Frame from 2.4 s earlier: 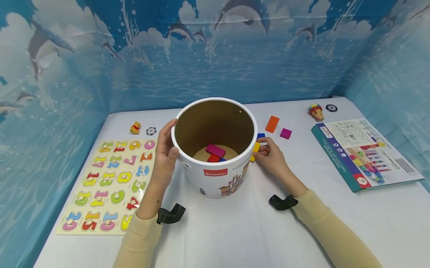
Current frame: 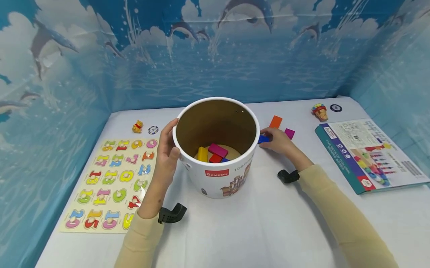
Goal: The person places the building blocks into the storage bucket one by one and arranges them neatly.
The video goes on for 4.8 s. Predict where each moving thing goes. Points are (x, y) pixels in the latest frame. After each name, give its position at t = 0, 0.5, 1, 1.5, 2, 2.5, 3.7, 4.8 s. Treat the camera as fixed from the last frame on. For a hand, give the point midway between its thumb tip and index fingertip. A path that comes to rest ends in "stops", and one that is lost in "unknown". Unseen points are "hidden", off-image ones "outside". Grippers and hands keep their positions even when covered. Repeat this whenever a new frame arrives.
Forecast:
blue rectangular block: (264, 138) (265, 142) (267, 96) (205, 115) (210, 145) (219, 154) stops
orange rectangular block: (275, 123) (275, 123) (275, 123) (275, 123) (275, 123) (275, 123) (268, 123) (208, 136)
right hand: (266, 139) (272, 137) (280, 93) (216, 110) (213, 136) (240, 91) (272, 116) (207, 137)

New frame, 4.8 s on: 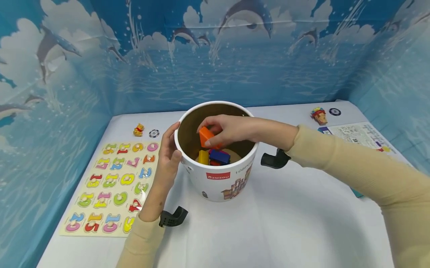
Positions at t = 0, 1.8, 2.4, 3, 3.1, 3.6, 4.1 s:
purple rectangular block: hidden hidden (260, 98) (206, 133) (204, 143) (217, 162) (217, 162)

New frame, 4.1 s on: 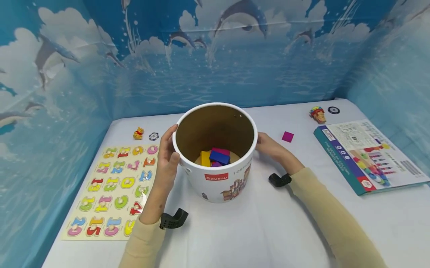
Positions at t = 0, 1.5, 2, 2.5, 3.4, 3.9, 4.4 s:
salmon pink square block: hidden (219, 115) (197, 138) (206, 150) stops
magenta square block: (288, 137) (288, 137) (288, 137) (288, 137) (279, 140) (273, 115) hidden
right hand: (252, 142) (225, 113) (207, 135) (274, 99) (284, 137) (279, 111) unknown

